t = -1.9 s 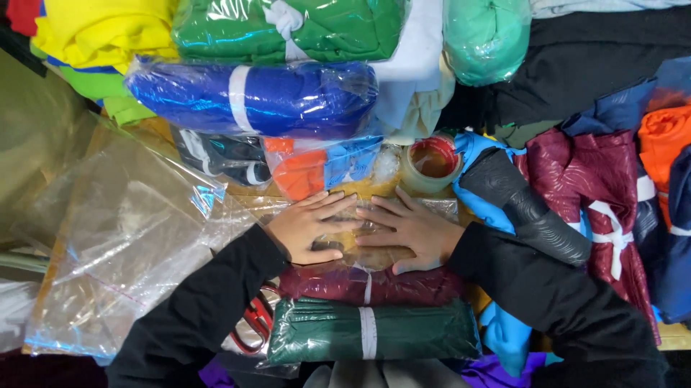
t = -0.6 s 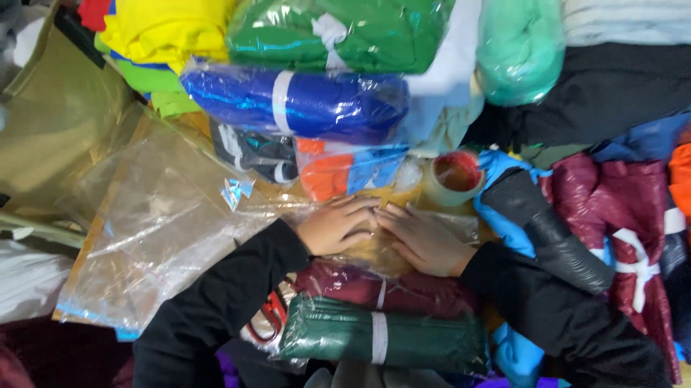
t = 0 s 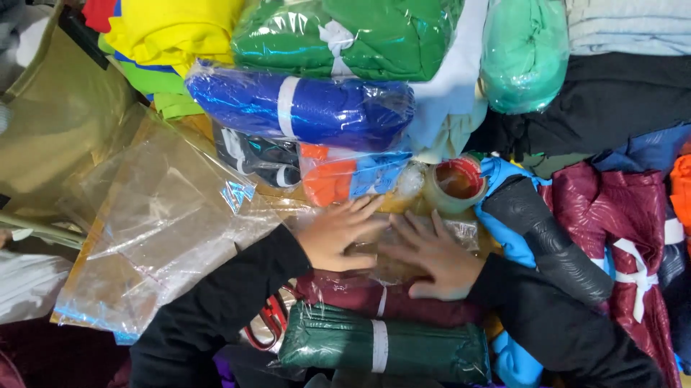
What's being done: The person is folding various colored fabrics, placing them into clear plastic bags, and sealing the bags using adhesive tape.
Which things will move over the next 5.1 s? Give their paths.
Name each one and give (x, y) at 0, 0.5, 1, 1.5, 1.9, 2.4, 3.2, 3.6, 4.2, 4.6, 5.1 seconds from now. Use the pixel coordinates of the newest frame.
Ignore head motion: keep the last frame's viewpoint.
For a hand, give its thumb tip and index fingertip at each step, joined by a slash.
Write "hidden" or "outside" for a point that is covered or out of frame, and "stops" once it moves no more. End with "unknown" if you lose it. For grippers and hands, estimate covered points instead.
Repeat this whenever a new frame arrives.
left hand: (376, 265)/(390, 221) (377, 269)/(386, 225) (374, 273)/(389, 226) (368, 272)/(392, 230) (366, 270)/(390, 231) (366, 270)/(389, 232) (356, 269)/(379, 231) (356, 272)/(379, 227) (373, 258)/(384, 217) (373, 257)/(386, 213) (375, 259)/(390, 218)
right hand: (406, 306)/(379, 245) (403, 300)/(376, 252) (404, 303)/(377, 245) (415, 306)/(376, 254) (411, 307)/(376, 256) (409, 306)/(375, 255) (421, 305)/(386, 251) (419, 304)/(385, 248) (388, 275)/(370, 243) (388, 277)/(369, 243) (416, 242)/(407, 222)

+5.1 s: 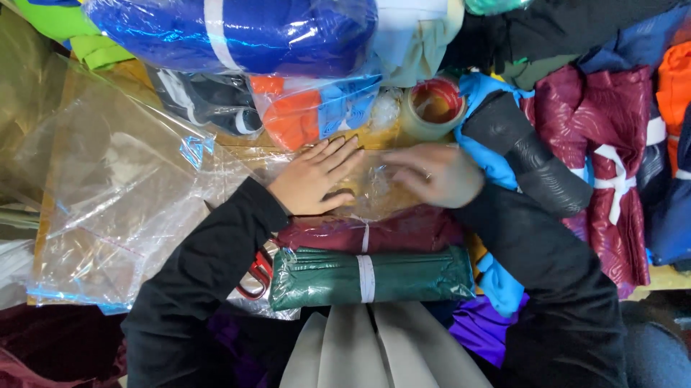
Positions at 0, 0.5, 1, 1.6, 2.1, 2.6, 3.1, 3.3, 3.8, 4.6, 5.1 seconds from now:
left hand: (354, 198)/(365, 154) (367, 194)/(369, 176) (374, 186)/(383, 164) (350, 205)/(348, 195) (341, 195)/(344, 185) (386, 198)/(387, 161) (386, 194)/(401, 161) (385, 195)/(400, 161) (385, 193)/(397, 159) (400, 197)/(397, 166) (402, 194)/(395, 161)
right hand: (394, 175)/(383, 155) (441, 178)/(473, 132) (449, 185)/(471, 153) (450, 196)/(444, 202) (464, 177)/(460, 178) (444, 173)/(468, 150) (429, 166)/(456, 171) (434, 165)/(457, 162) (418, 202)/(408, 186) (416, 200)/(412, 187) (427, 204)/(422, 201)

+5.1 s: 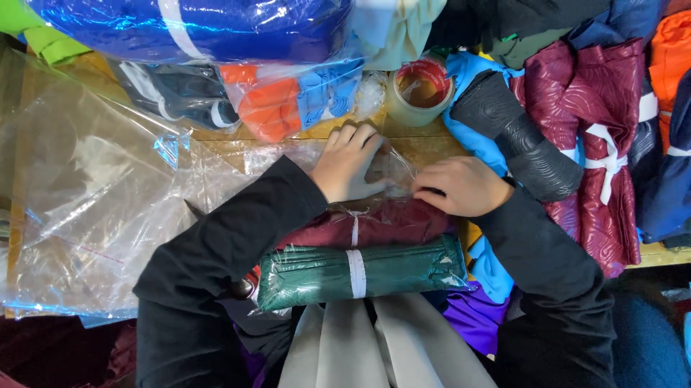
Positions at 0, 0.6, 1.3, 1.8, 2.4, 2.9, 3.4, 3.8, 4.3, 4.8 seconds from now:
right hand: (416, 192)/(411, 190) (410, 100)/(415, 94) (423, 90)/(417, 90) (424, 93)/(419, 92) (424, 87)/(417, 88) (424, 86)/(421, 82) (423, 83)/(418, 81) (422, 83)/(419, 82) (426, 84)/(422, 83) (433, 92)/(430, 92)

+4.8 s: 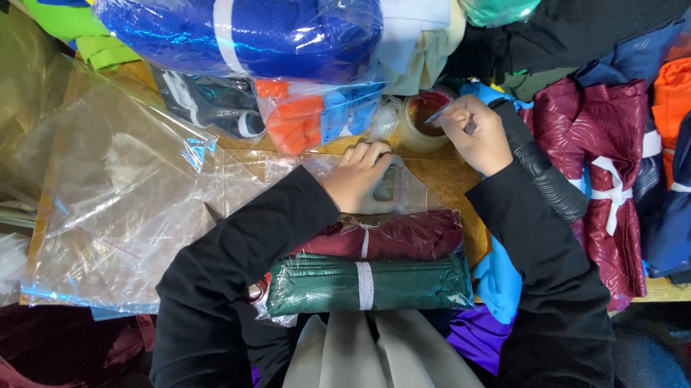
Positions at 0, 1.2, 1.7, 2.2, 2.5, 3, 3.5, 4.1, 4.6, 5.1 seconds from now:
left hand: (397, 205)/(392, 166) (397, 207)/(394, 162) (390, 203)/(394, 163) (392, 205)/(395, 163) (395, 205)/(392, 165) (300, 178)/(301, 152) (282, 181)/(263, 159) (292, 210)/(270, 180) (279, 211)/(270, 191) (298, 179)/(287, 155)
right hand: (446, 115)/(443, 115) (413, 212)/(408, 211) (428, 215)/(406, 221) (428, 216)/(395, 217) (422, 217)/(394, 224) (406, 180)/(394, 174) (341, 201)/(327, 192) (343, 199)/(324, 189) (346, 197)/(324, 187) (352, 193)/(326, 189)

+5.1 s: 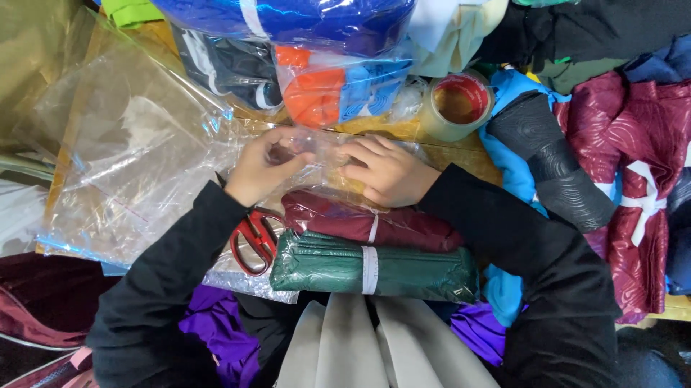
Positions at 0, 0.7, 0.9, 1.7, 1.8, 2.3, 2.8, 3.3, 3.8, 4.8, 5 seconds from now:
left hand: (314, 157)/(304, 131) (325, 180)/(337, 172) (315, 165)/(326, 158) (322, 184)/(339, 181) (322, 187)/(341, 178) (337, 171)/(340, 157) (334, 190)/(343, 157) (331, 190)/(346, 159) (330, 189)/(345, 160) (330, 183)/(341, 151) (328, 181)/(341, 150)
right hand: (368, 176)/(341, 169) (387, 159)/(354, 162) (375, 165)/(357, 169) (354, 164)/(354, 163) (354, 165)/(355, 164) (363, 188)/(347, 189) (375, 162)/(353, 161) (482, 71)/(478, 72) (477, 97)/(476, 98) (331, 193)/(345, 188) (334, 194)/(344, 192)

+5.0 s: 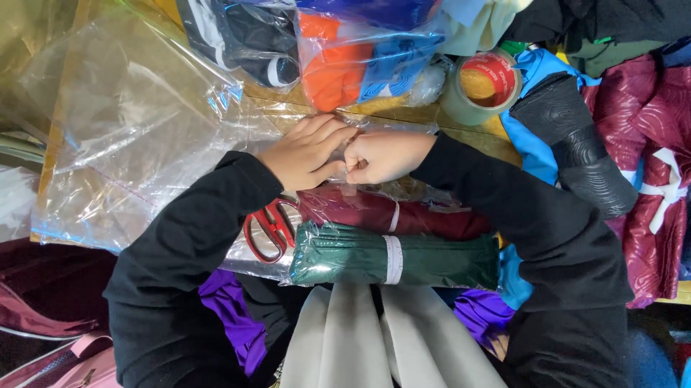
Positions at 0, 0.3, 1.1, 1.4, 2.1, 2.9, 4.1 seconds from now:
left hand: (344, 166)/(358, 133) (343, 167)/(357, 134) (341, 168)/(358, 131) (342, 168)/(359, 130) (340, 168)/(358, 132) (341, 168)/(359, 131) (357, 144)/(352, 132)
right hand: (350, 180)/(359, 177) (349, 182)/(356, 180) (353, 174)/(360, 168) (365, 172)/(342, 173) (352, 187)/(348, 184) (346, 181)/(347, 174) (441, 144)/(440, 126)

